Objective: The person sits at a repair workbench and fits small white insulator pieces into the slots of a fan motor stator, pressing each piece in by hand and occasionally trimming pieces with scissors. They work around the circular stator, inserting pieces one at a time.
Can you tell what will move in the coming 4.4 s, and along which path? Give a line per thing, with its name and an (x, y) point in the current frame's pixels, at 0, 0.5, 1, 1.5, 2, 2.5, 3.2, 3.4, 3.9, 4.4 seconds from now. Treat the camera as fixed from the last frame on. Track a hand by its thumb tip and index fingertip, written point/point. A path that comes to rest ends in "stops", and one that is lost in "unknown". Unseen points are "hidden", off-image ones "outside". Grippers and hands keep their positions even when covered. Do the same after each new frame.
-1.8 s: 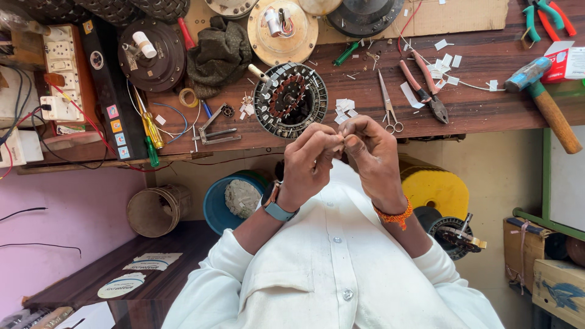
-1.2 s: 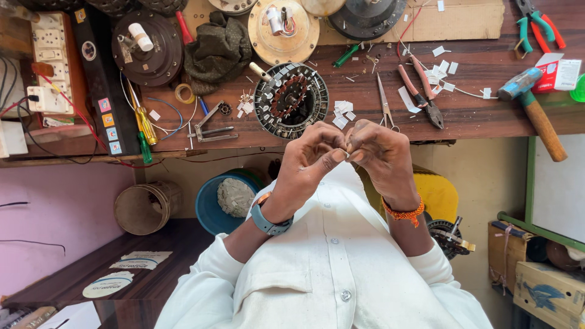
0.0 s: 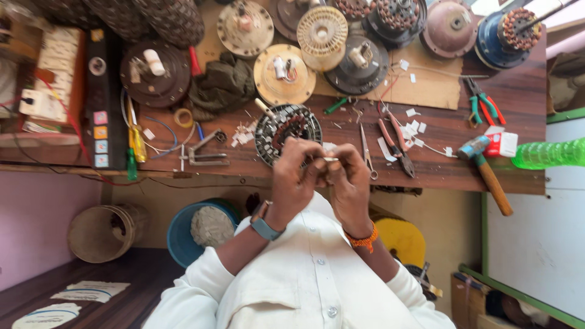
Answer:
small white insulator piece: (330, 159) (338, 159) (337, 159) hidden hidden hidden hidden hidden hidden (285, 194)
left hand: (322, 156)/(319, 152) (351, 280)/(351, 280) (355, 320)/(355, 318) unknown
right hand: (338, 162)/(330, 157) (344, 172)/(345, 166) (343, 168)/(342, 165) (376, 163)/(373, 161) (386, 187)/(383, 174) (334, 184)/(339, 175) outside outside (466, 278)/(490, 267) (296, 202)/(295, 192)

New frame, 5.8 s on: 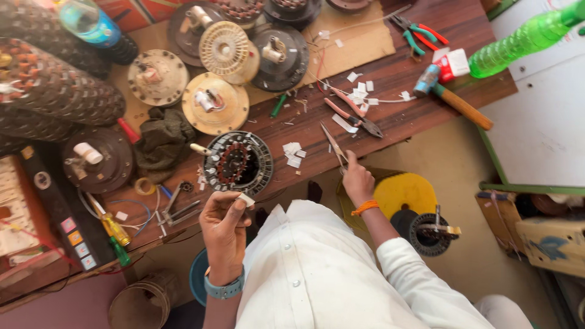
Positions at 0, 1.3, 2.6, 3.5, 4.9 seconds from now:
steel scissors: (337, 152) (262, 197) (325, 141) (329, 145) (329, 145)
small white insulator piece: (246, 200) (238, 178) (235, 179) (267, 178) (270, 204)
left hand: (240, 199)/(238, 191) (228, 174)/(230, 173) (231, 181)/(223, 172) (264, 181)/(265, 176) (267, 204)/(261, 208)
right hand: (340, 164)/(346, 141) (290, 238)/(272, 226) (319, 158)/(331, 145) (272, 179)/(274, 171) (271, 208)/(274, 197)

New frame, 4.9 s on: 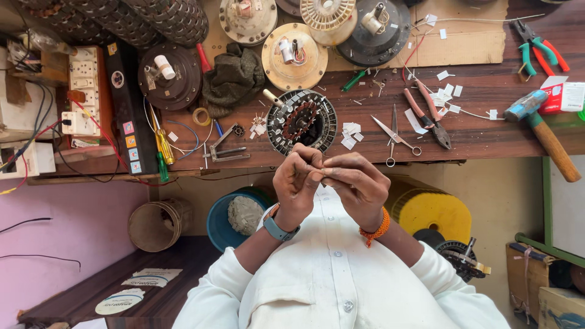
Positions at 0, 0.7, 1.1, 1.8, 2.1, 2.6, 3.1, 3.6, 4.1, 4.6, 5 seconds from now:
copper-wound fan stator with shaft: (298, 118) (300, 115) (308, 114) (320, 109) (322, 111) (313, 111) (302, 123) (309, 120) stops
small white insulator piece: (323, 174) (301, 94) (310, 98) hidden hidden hidden hidden hidden hidden hidden hidden
small white insulator piece: hidden hidden hidden hidden hidden hidden hidden (363, 159) (347, 169) (349, 166) (346, 159)
left hand: (321, 172)/(311, 174) (296, 103)/(294, 86) (304, 113)/(304, 94) (324, 101)/(315, 87) (318, 104)/(315, 92) (290, 110)/(284, 105) (286, 134)/(279, 128) (301, 127)/(293, 118) (340, 171)/(340, 156) (347, 168)/(345, 169) (339, 165)/(342, 156)
right hand: (321, 178)/(329, 169) (304, 96)/(304, 96) (313, 104)/(318, 105) (362, 122)/(359, 118) (360, 134)/(357, 130) (327, 131)/(334, 111) (365, 139)/(364, 133) (355, 158)/(359, 145) (350, 165)/(345, 157) (353, 170)/(353, 157) (352, 162)/(357, 158)

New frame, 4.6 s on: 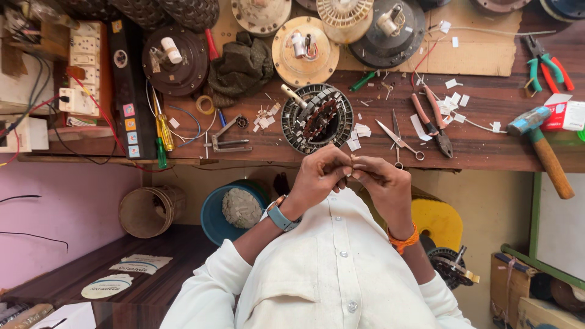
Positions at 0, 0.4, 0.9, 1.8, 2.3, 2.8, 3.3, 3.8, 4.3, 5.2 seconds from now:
small white insulator piece: (352, 167) (351, 160) (343, 161) (364, 165) (354, 169) (357, 160) (352, 170) (354, 164) (349, 162) (353, 171)
left hand: (350, 169)/(349, 170) (344, 165)/(347, 157) (338, 166)/(340, 162) (363, 166)/(365, 148) (342, 149)/(345, 145) (350, 157)/(351, 153) (345, 169)/(349, 164) (348, 164)/(349, 159) (344, 164)/(346, 154) (348, 172)/(349, 164)
right hand: (356, 171)/(357, 158) (357, 163)/(363, 160) (348, 162)/(350, 158) (371, 155)/(374, 146) (362, 178)/(364, 172) (367, 162)/(359, 154) (358, 166)/(359, 168) (356, 166)/(361, 159) (352, 162)/(356, 154) (356, 165)/(362, 166)

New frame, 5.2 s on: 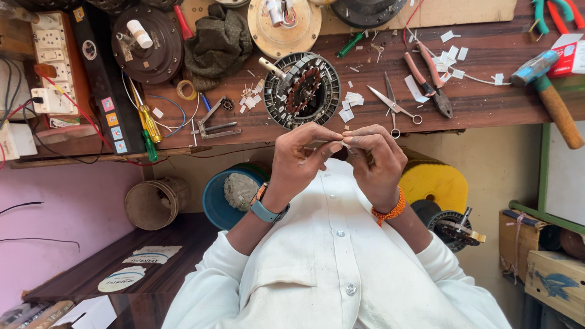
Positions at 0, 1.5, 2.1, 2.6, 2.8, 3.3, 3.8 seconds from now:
left hand: (338, 145)/(339, 137) (347, 143)/(343, 132) (345, 147)/(342, 139) (337, 144)/(334, 140) (336, 143)/(335, 137) (342, 145)/(337, 136) (336, 162)/(334, 151)
right hand: (347, 137)/(353, 138) (353, 134)/(358, 129) (348, 140)/(354, 137) (345, 144)/(345, 136) (344, 142)/(345, 134) (343, 143)/(350, 140) (340, 158)/(342, 151)

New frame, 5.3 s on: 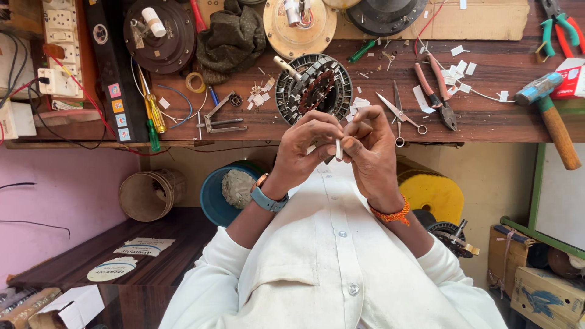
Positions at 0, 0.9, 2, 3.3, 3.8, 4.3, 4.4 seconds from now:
left hand: (337, 149)/(339, 135) (363, 230)/(361, 233) (399, 208)/(398, 206) (352, 152)/(350, 132) (316, 214)/(299, 177) (282, 160)/(267, 155) (287, 163)/(271, 154)
right hand: (351, 140)/(355, 123) (352, 133)/(349, 131) (371, 113)/(362, 112) (353, 119)/(357, 117) (509, 295)/(494, 274) outside outside

